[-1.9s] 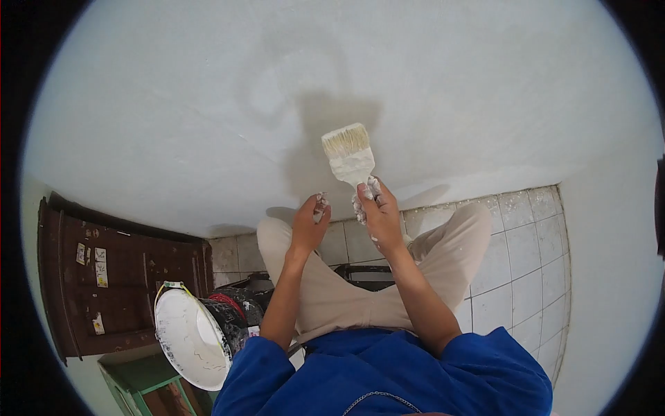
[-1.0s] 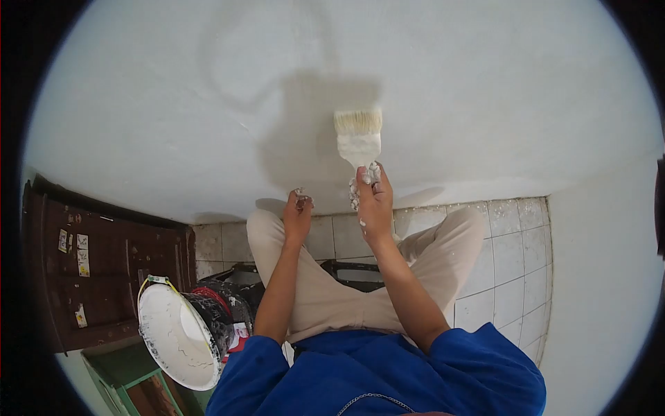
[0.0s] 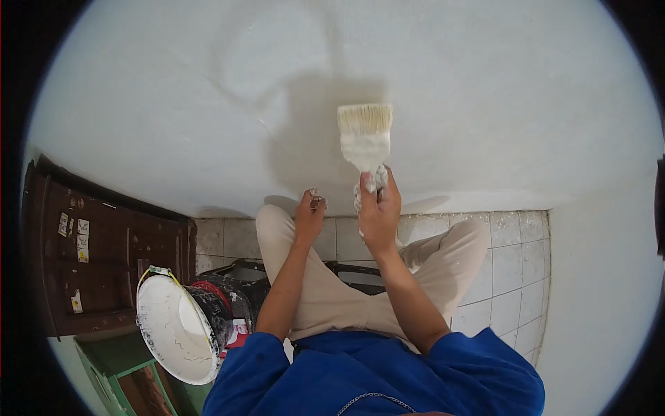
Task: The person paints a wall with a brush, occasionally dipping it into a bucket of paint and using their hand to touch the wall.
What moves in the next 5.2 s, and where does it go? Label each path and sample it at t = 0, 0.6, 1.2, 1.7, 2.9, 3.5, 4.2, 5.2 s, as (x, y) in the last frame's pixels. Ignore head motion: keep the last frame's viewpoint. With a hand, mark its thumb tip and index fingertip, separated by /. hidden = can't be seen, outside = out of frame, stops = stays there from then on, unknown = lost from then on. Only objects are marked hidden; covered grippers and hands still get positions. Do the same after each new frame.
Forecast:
white paint brush: (366, 147) (351, 164) (348, 176) (337, 177) (344, 173) (353, 164) (385, 154) (382, 189)
right hand: (367, 173)/(361, 181) (346, 194)/(350, 186) (347, 208)/(341, 212) (338, 206)/(333, 209) (347, 207)/(337, 214) (355, 201)/(343, 211) (383, 184)/(374, 202) (382, 212)/(374, 222)

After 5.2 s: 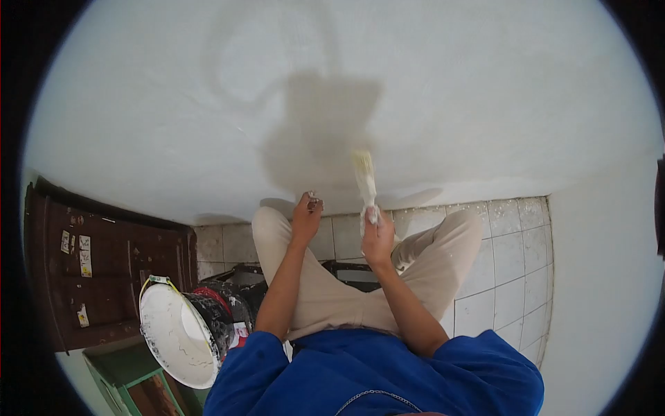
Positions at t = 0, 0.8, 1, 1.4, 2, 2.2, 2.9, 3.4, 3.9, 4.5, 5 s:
white paint brush: (367, 185) (336, 204) (335, 183) (331, 185) (340, 197) (335, 180) (331, 203) (342, 214) (349, 206) (335, 201) (331, 195)
right hand: (367, 208)/(361, 218) (340, 219)/(342, 224) (338, 210)/(338, 214) (335, 209)/(336, 216) (340, 214)/(338, 223) (340, 203)/(338, 217) (330, 216)/(330, 224) (341, 224)/(343, 232) (350, 217)/(347, 229) (340, 215)/(337, 228) (335, 213)/(335, 226)

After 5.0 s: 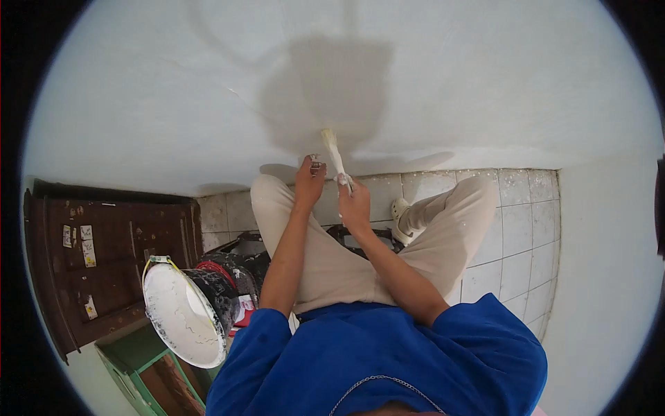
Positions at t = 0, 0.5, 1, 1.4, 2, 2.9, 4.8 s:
white paint brush: (336, 158) (346, 157) (358, 160) (468, 98) (412, 147) (159, 323) (451, 103)
left hand: (324, 166)/(319, 159) (324, 166)/(318, 160) (328, 166)/(322, 163) (329, 167)/(324, 161) (301, 169)/(301, 163) (187, 353)/(185, 351) (126, 275)/(114, 256)
right hand: (340, 178)/(340, 191) (350, 175)/(344, 186) (362, 179)/(355, 189) (468, 143)/(446, 151) (424, 176)/(409, 180) (164, 322)/(170, 313) (529, 166)/(511, 147)

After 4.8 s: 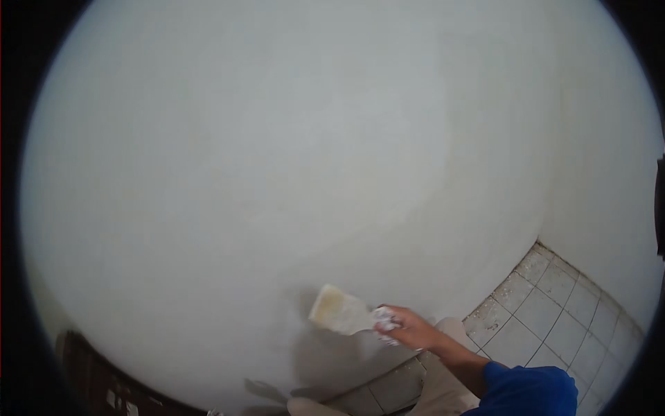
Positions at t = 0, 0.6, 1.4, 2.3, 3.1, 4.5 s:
white paint brush: (349, 315) (451, 144) (525, 160) (459, 89) (456, 115) (438, 149)
left hand: (227, 405)/(215, 398) (313, 174)/(312, 143) (349, 285)/(359, 195) (304, 195)/(306, 126) (326, 195)/(335, 138) unknown
right hand: (392, 315)/(385, 313) (471, 163)/(458, 164) (542, 210)/(516, 218) (487, 130)/(471, 141) (491, 164)/(484, 129) (493, 194)/(475, 175)

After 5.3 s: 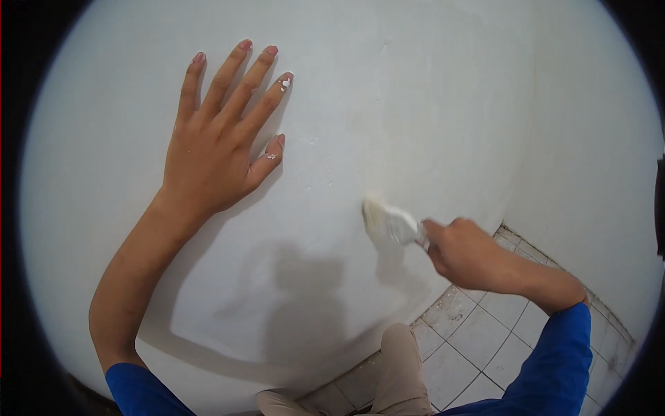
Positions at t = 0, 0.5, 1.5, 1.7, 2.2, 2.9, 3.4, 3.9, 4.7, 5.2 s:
white paint brush: (396, 225) (399, 219) (394, 198) (426, 117) (422, 184) (405, 183) (410, 109) (424, 111) (416, 187) (392, 203)
left hand: (270, 132)/(284, 79) (271, 133)/(285, 79) (268, 135)/(281, 78) (269, 133)/(281, 76) (273, 131)/(285, 76) (269, 133)/(283, 80) (270, 135)/(284, 81) (264, 135)/(280, 83) (278, 143)/(299, 85) (278, 142)/(296, 83)
right hand: (432, 241)/(433, 234) (432, 235)/(436, 234) (434, 223)/(433, 208) (468, 159)/(468, 149) (460, 192)/(460, 187) (445, 206)/(448, 199) (435, 170)/(440, 166) (440, 158)/(446, 149) (445, 218)/(448, 198) (426, 231)/(426, 213)

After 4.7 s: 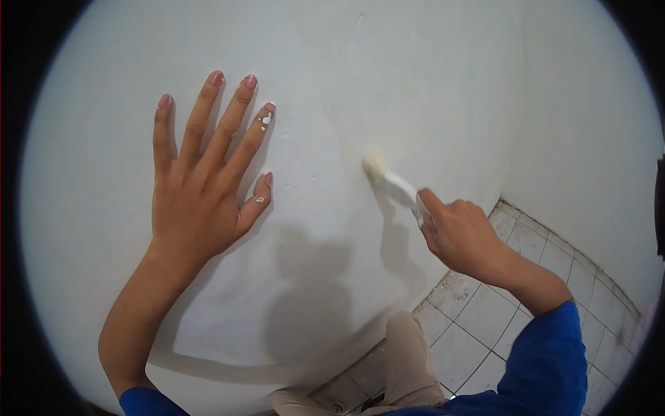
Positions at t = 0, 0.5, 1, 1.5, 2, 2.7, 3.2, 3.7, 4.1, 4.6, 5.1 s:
white paint brush: (396, 186) (374, 205) (361, 234) (335, 76) (395, 128) (367, 205) (366, 148) (380, 318) (322, 362) outside outside
left hand: (253, 171)/(263, 112) (253, 170)/(260, 110) (244, 165)/(251, 111) (242, 166)/(249, 114) (240, 169)/(247, 113) (243, 168)/(251, 111) (242, 186)/(249, 130) (246, 357)/(237, 332) outside unknown
right hand: (427, 213)/(429, 193) (410, 228)/(408, 210) (391, 253)/(390, 237) (384, 126)/(364, 86) (431, 166)/(418, 148) (413, 240)/(393, 215) (395, 199)/(381, 169) (394, 339)/(394, 317) (348, 366)/(332, 350) outside outside

